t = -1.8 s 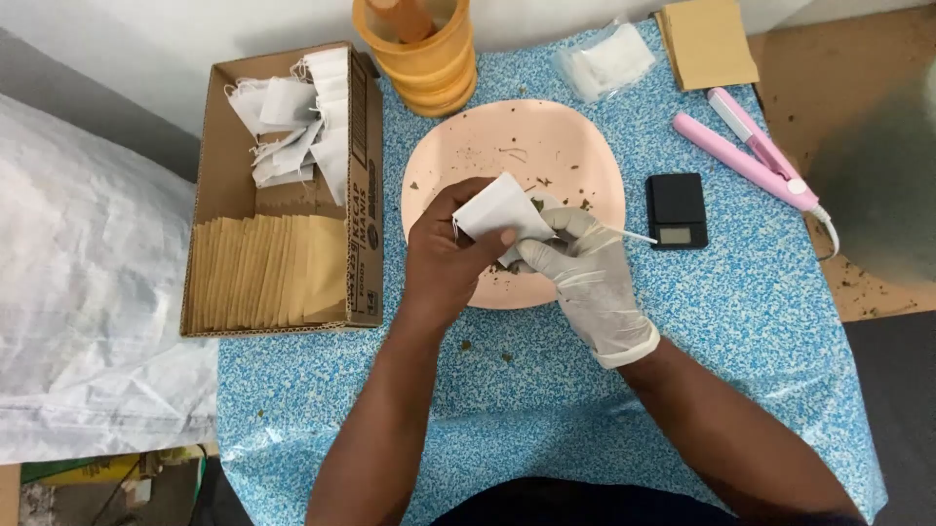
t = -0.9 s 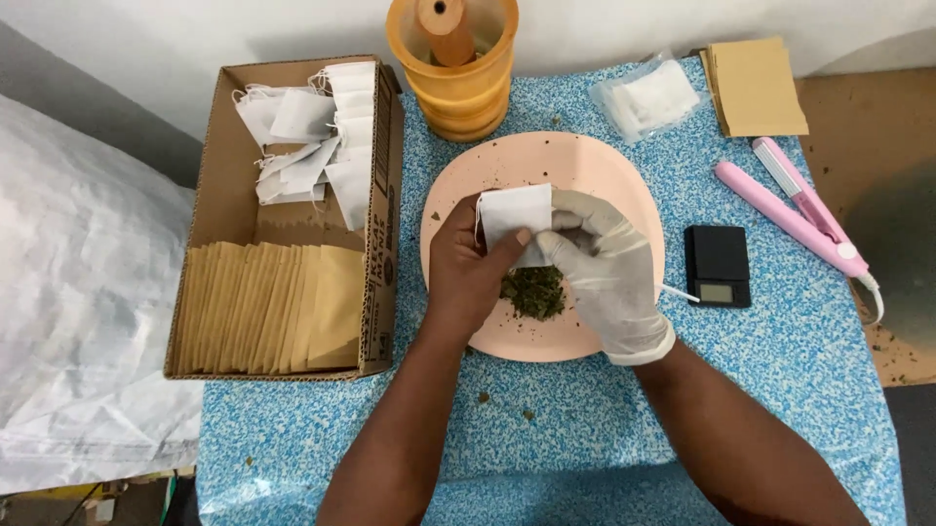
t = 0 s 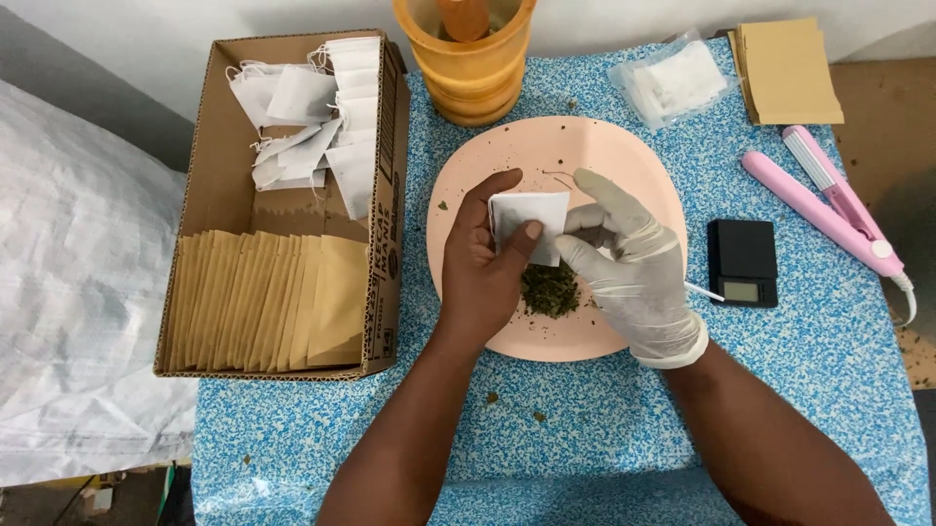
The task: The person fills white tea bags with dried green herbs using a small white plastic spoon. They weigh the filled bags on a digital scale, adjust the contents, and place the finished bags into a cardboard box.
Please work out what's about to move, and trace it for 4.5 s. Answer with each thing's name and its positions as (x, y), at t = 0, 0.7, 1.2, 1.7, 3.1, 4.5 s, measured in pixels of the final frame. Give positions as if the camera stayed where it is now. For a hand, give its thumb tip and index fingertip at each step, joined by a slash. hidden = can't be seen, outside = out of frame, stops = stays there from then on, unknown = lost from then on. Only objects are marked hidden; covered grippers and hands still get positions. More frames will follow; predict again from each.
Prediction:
white drawstring tea bag: (529, 222) (539, 221) (541, 231) (539, 234) (550, 234) (558, 242)
left hand: (531, 222)/(517, 175) (541, 227)/(529, 189) (550, 234)/(548, 222) (547, 230)/(550, 226) (552, 229)/(558, 222) (557, 240)/(561, 243)
right hand: (553, 242)/(578, 174) (546, 239)/(575, 176) (560, 234)/(587, 174) (558, 245)/(577, 187) (567, 232)/(585, 185) (570, 218)/(584, 208)

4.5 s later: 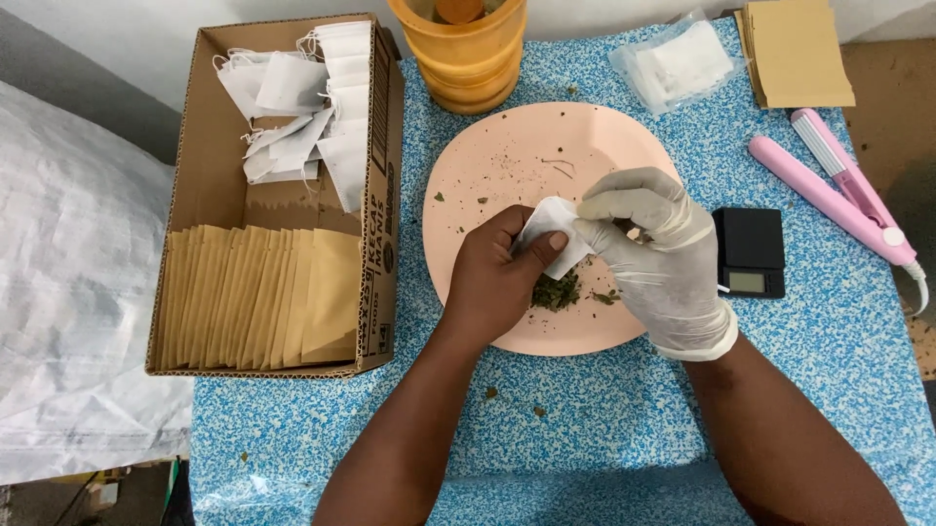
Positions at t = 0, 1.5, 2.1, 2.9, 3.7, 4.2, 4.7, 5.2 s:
left hand: (554, 231)/(559, 233) (545, 224)/(548, 221) (545, 225)/(552, 224) (552, 227)/(556, 220) (549, 247)/(546, 204) (546, 245)/(545, 206) (537, 245)/(545, 211) (534, 240)/(546, 214)
right hand: (568, 208)/(583, 197) (551, 230)/(565, 218) (559, 225)/(561, 218) (542, 248)/(562, 232) (551, 240)/(563, 224) (544, 248)/(556, 224) (529, 256)/(537, 224) (535, 256)/(535, 222)

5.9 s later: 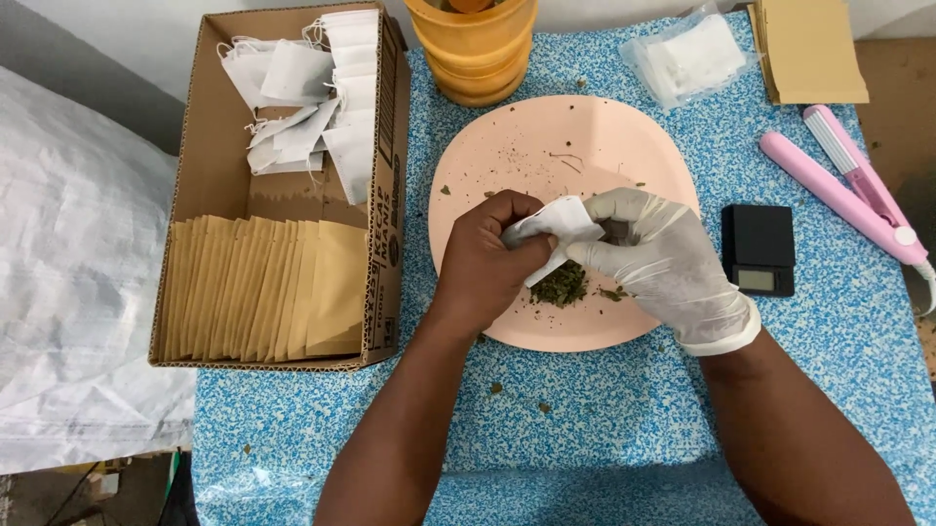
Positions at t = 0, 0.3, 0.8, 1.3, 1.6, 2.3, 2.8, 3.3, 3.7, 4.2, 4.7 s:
left hand: (545, 235)/(549, 220) (559, 229)/(551, 213) (566, 233)/(562, 214) (556, 216)/(551, 216) (547, 212)/(548, 210) (545, 214)/(549, 211) (547, 217)/(553, 213) (551, 222)/(557, 217) (542, 214)/(549, 214) (558, 221)/(559, 218) (560, 220)/(557, 217)
right hand: (562, 238)/(570, 221) (557, 241)/(568, 212) (570, 233)/(591, 175) (573, 222)/(593, 184) (568, 219)/(592, 184) (572, 217)/(577, 198) (561, 225)/(557, 215) (597, 215)/(566, 205) (589, 223)/(569, 211) (566, 221)/(584, 202) (562, 218)/(584, 198)

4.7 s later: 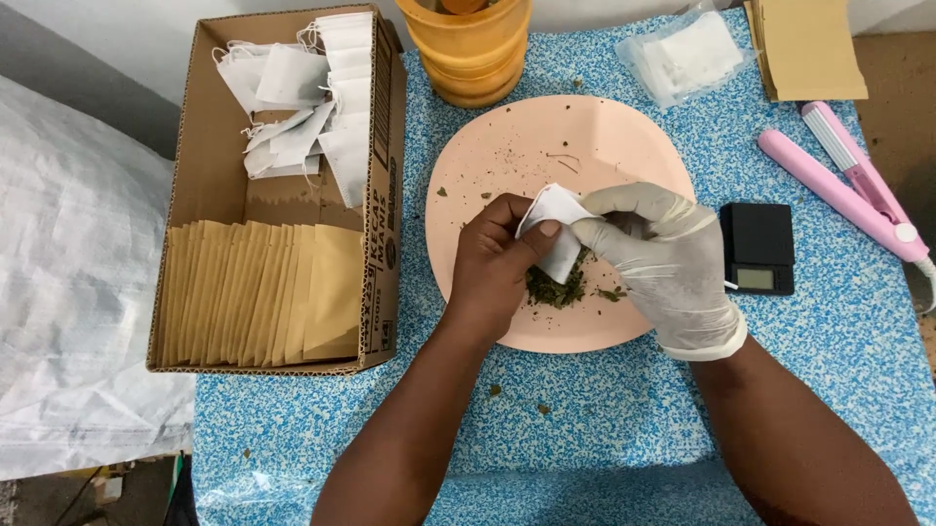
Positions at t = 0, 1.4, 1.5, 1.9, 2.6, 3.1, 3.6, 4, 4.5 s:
white drawstring tea bag: (557, 225) (559, 232) (561, 233) (562, 220) (534, 204) (556, 218) (582, 209) (589, 209) (590, 214)
left hand: (555, 221)/(553, 218) (563, 227)/(561, 221) (563, 227)/(562, 222) (551, 218)/(551, 210) (525, 208)/(518, 198) (553, 223)/(541, 207) (560, 233)/(551, 198) (564, 241)/(571, 206) (583, 249)/(572, 216)
right hand: (557, 220)/(579, 200) (565, 224)/(572, 204) (564, 220)/(572, 204) (624, 181)/(631, 172) (666, 163)/(679, 107) (575, 222)/(585, 176) (603, 206)/(616, 157) (607, 201)/(615, 164) (613, 200)/(624, 163)

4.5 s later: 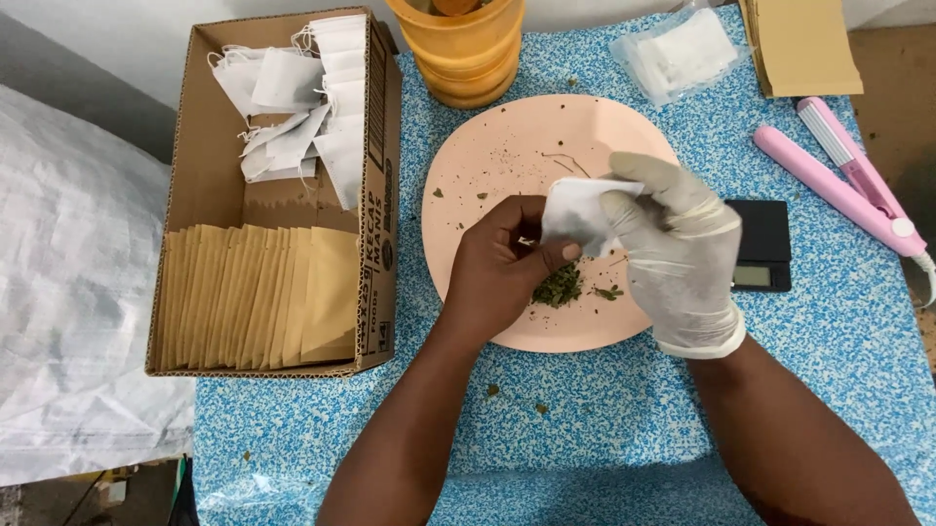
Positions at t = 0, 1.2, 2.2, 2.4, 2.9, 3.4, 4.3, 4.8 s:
white drawstring tea bag: (584, 213) (507, 186) (516, 190) (526, 196) (545, 218) (548, 229) (565, 207) (573, 207)
small white plastic spoon: (716, 281) (716, 281) (591, 214) (601, 190) (607, 187) (601, 214) (627, 204) (628, 213)
left hand: (576, 248)/(566, 215) (493, 194)/(491, 201) (491, 199)/(500, 194) (499, 204)/(506, 204) (520, 222)/(528, 206) (523, 218)/(540, 185) (528, 218)/(522, 198) (535, 226)/(534, 196)
right hand: (607, 199)/(617, 162) (616, 209)/(623, 193) (612, 226)/(625, 227) (618, 209)/(626, 199) (629, 196)/(646, 189) (617, 212)/(628, 205) (639, 201)/(652, 205) (627, 204)/(642, 207)

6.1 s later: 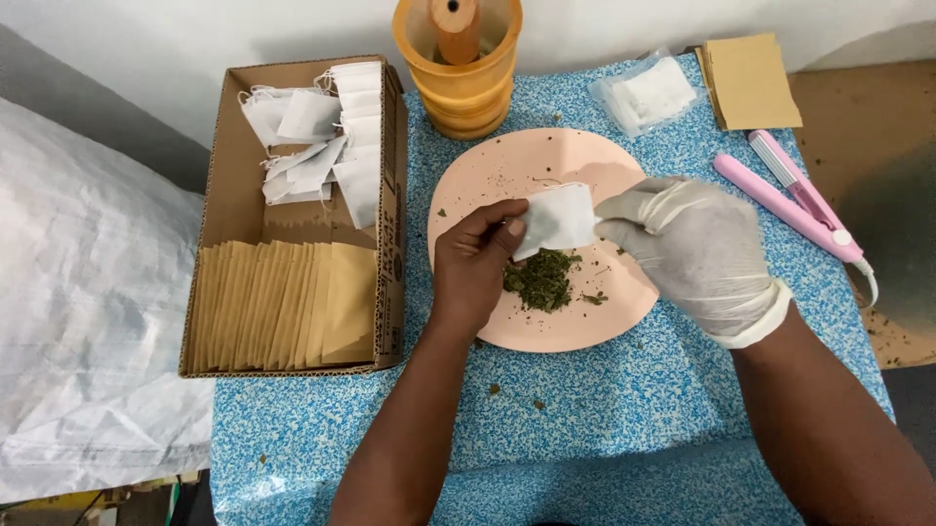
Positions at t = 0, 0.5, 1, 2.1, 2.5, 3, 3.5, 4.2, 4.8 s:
white drawstring tea bag: (554, 219) (555, 227) (551, 230) (548, 225) (551, 220) (545, 221) (543, 224) (530, 213) (511, 191)
small white plastic spoon: (597, 221) (598, 224) (593, 227) (590, 226) (592, 223) (590, 223) (587, 228) (593, 216) (615, 195)
left hand: (520, 226)/(522, 205) (518, 225)/(520, 203) (515, 222)/(517, 201) (511, 219)/(509, 202) (507, 215)/(515, 202) (510, 218)/(509, 201) (511, 221)/(513, 204) (494, 213)/(499, 200) (489, 214)/(469, 179)
right hand: (600, 218)/(599, 219) (602, 223)/(596, 221) (594, 233)/(595, 230) (593, 235)/(588, 223) (592, 231)/(588, 217) (593, 230)/(588, 217) (584, 238)/(585, 224) (604, 226)/(602, 211) (638, 208)/(635, 192)

